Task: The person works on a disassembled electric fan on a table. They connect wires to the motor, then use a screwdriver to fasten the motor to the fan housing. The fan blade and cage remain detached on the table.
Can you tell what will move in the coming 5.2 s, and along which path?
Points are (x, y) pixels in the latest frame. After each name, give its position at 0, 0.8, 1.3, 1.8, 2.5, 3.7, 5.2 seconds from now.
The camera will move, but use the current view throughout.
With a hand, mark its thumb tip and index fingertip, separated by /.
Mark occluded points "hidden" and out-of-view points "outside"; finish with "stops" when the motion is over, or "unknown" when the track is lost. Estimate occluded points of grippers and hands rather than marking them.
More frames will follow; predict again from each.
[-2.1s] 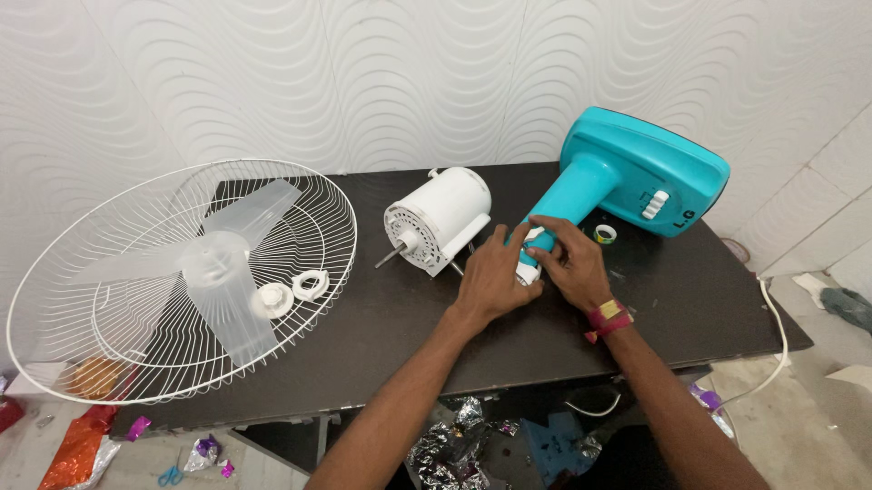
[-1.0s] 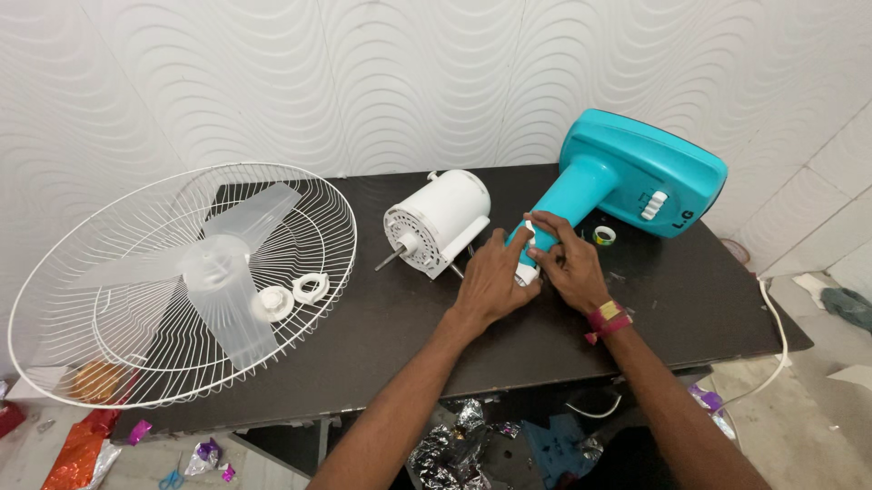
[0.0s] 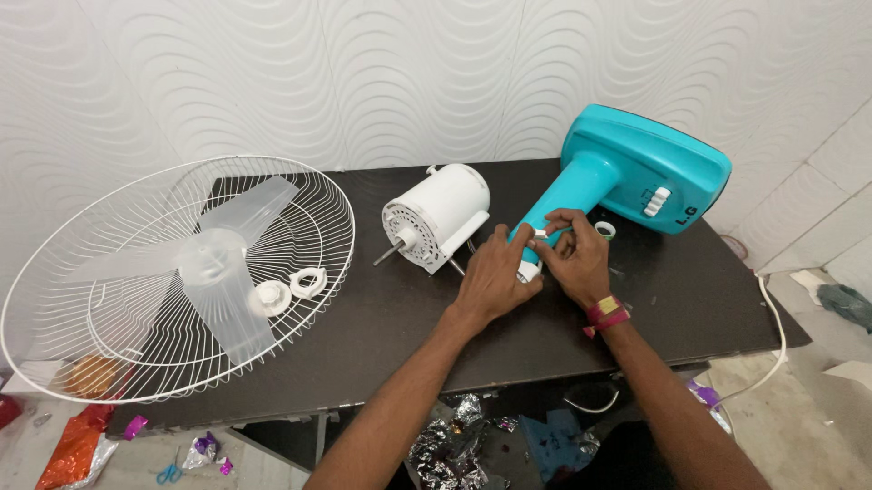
left hand: (538, 278)/(528, 237) (539, 280)/(527, 233) (538, 281)/(532, 232) (538, 279)/(527, 234) (537, 281)/(532, 233) (545, 286)/(516, 221) (508, 240)/(515, 228)
right hand: (534, 242)/(550, 218) (541, 239)/(551, 196) (525, 248)/(543, 219) (538, 244)/(546, 221) (526, 248)/(543, 220) (533, 240)/(547, 234) (546, 235)/(541, 226)

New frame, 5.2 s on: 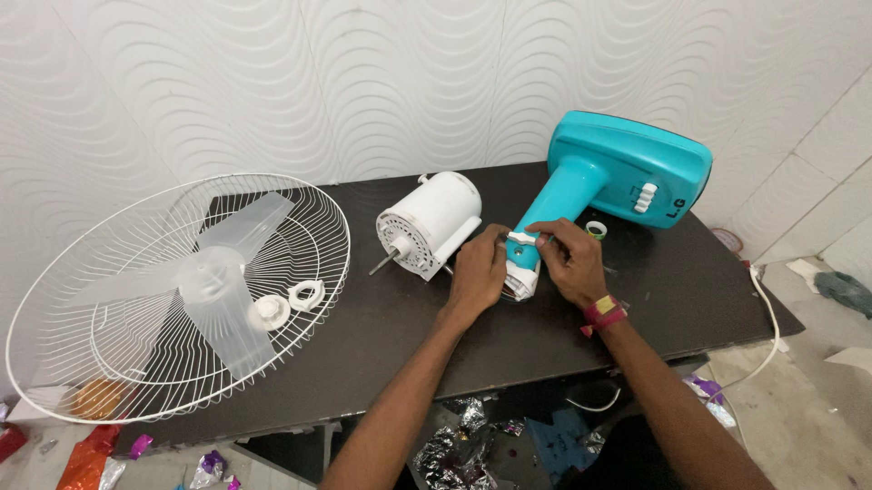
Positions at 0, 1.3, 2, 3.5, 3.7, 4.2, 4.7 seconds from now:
white wing knob: (522, 237) (522, 241) (524, 242) (509, 225) (504, 218) stops
left hand: (501, 245)/(507, 233) (510, 257)/(518, 232) (517, 250)/(513, 232) (514, 272)/(500, 222) (508, 264)/(500, 216) (441, 209)/(417, 192) (453, 234)/(408, 191)
right hand: (538, 238)/(532, 230) (527, 245)/(535, 223) (539, 238)/(540, 239) (546, 246)/(548, 233) (526, 276)/(518, 257) (503, 290)/(501, 270) (490, 295)/(481, 271)

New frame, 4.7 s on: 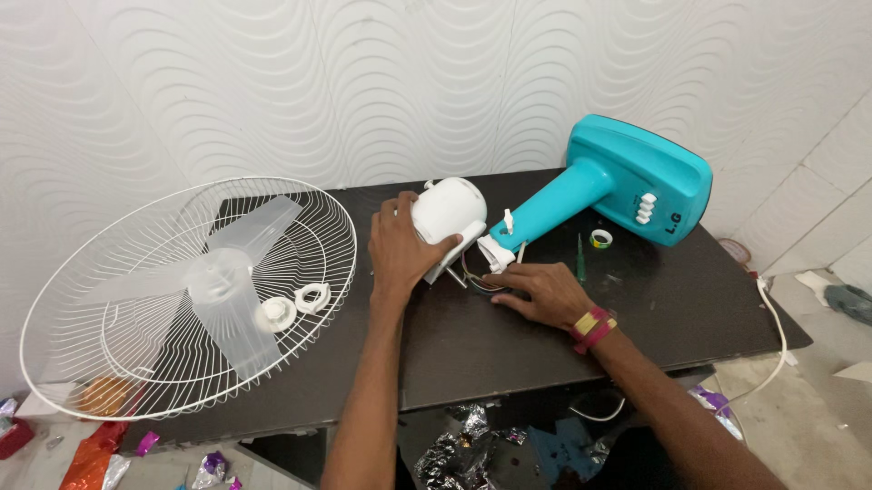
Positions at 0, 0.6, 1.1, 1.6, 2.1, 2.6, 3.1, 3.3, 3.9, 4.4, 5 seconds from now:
left hand: (459, 241)/(415, 198) (449, 227)/(419, 210) (444, 224)/(421, 218) (437, 221)/(419, 224) (445, 225)/(421, 227) (445, 225)/(420, 227) (447, 221)/(418, 226) (447, 221)/(418, 224) (449, 222)/(417, 225) (456, 222)/(420, 224) (457, 222)/(420, 222)
right hand: (495, 302)/(486, 278) (499, 282)/(476, 266) (498, 270)/(476, 257) (493, 255)/(468, 244) (494, 264)/(473, 253) (497, 259)/(475, 244) (490, 268)/(468, 250) (489, 268)/(469, 246) (487, 270)/(469, 240) (484, 266)/(477, 237) (479, 270)/(481, 238)

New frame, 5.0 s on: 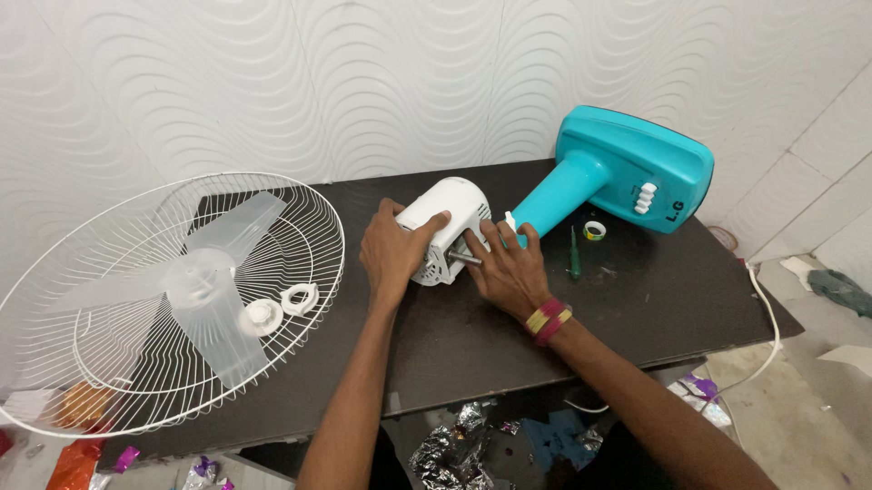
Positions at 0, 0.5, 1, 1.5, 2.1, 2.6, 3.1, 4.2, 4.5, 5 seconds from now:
green screwdriver: (575, 256) (575, 256) (575, 256) (575, 256) (575, 256) (575, 258) (575, 259) (522, 226) stops
right hand: (470, 265)/(471, 232) (464, 255)/(472, 231) (506, 236)/(501, 226) (516, 242)/(493, 227) (515, 242)/(498, 216) (574, 209)/(577, 203) (590, 273)/(597, 266) (531, 222)/(527, 219) (519, 221)/(512, 215) (521, 228)/(526, 223)

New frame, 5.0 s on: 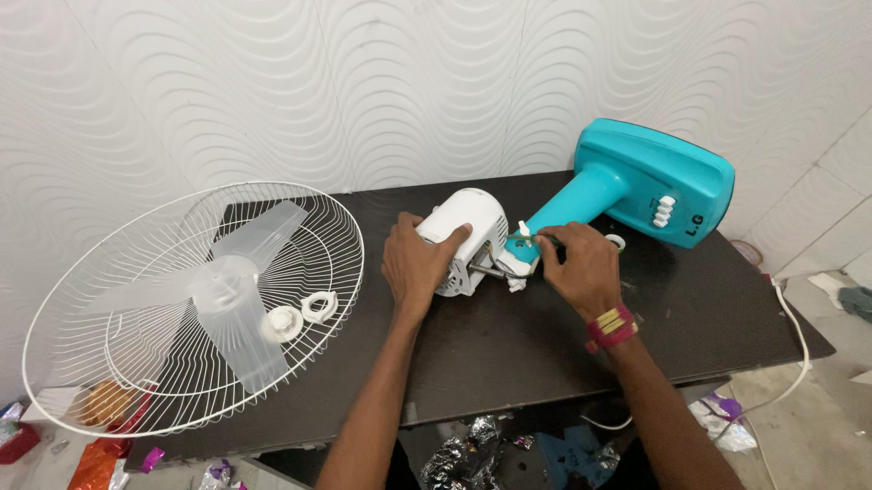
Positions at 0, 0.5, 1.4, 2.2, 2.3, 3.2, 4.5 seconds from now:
green screwdriver: (535, 238) (548, 239) (543, 233) (547, 253) (539, 259) (510, 263) (508, 259)
right hand: (540, 239)/(545, 234) (554, 236)/(557, 232) (543, 230)/(540, 227) (541, 250)/(542, 242) (531, 261)/(531, 249) (502, 268)/(509, 257) (492, 279)/(506, 256)

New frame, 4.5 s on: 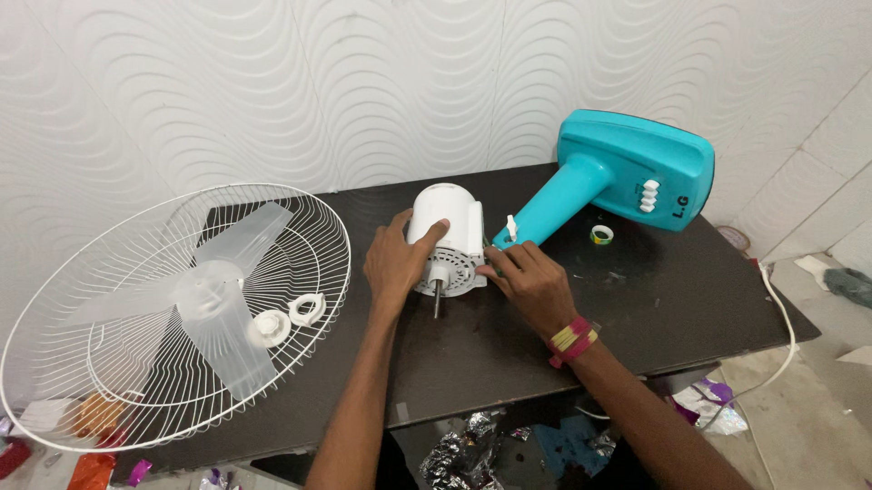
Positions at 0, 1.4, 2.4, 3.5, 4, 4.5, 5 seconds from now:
green screwdriver: (493, 256) (494, 244) (500, 247) (587, 223) (574, 259) (563, 287) (569, 292)
left hand: (447, 227)/(410, 217) (447, 227)/(408, 217) (454, 230)/(412, 214) (456, 236)/(412, 208) (453, 239)/(420, 210) (459, 250)/(427, 212) (466, 243)/(429, 213)
right hand: (478, 277)/(491, 253) (501, 254)/(494, 232) (497, 254)/(497, 238) (582, 222)/(567, 220) (549, 232)/(573, 229) (541, 223)/(543, 246) (545, 222)/(544, 246)

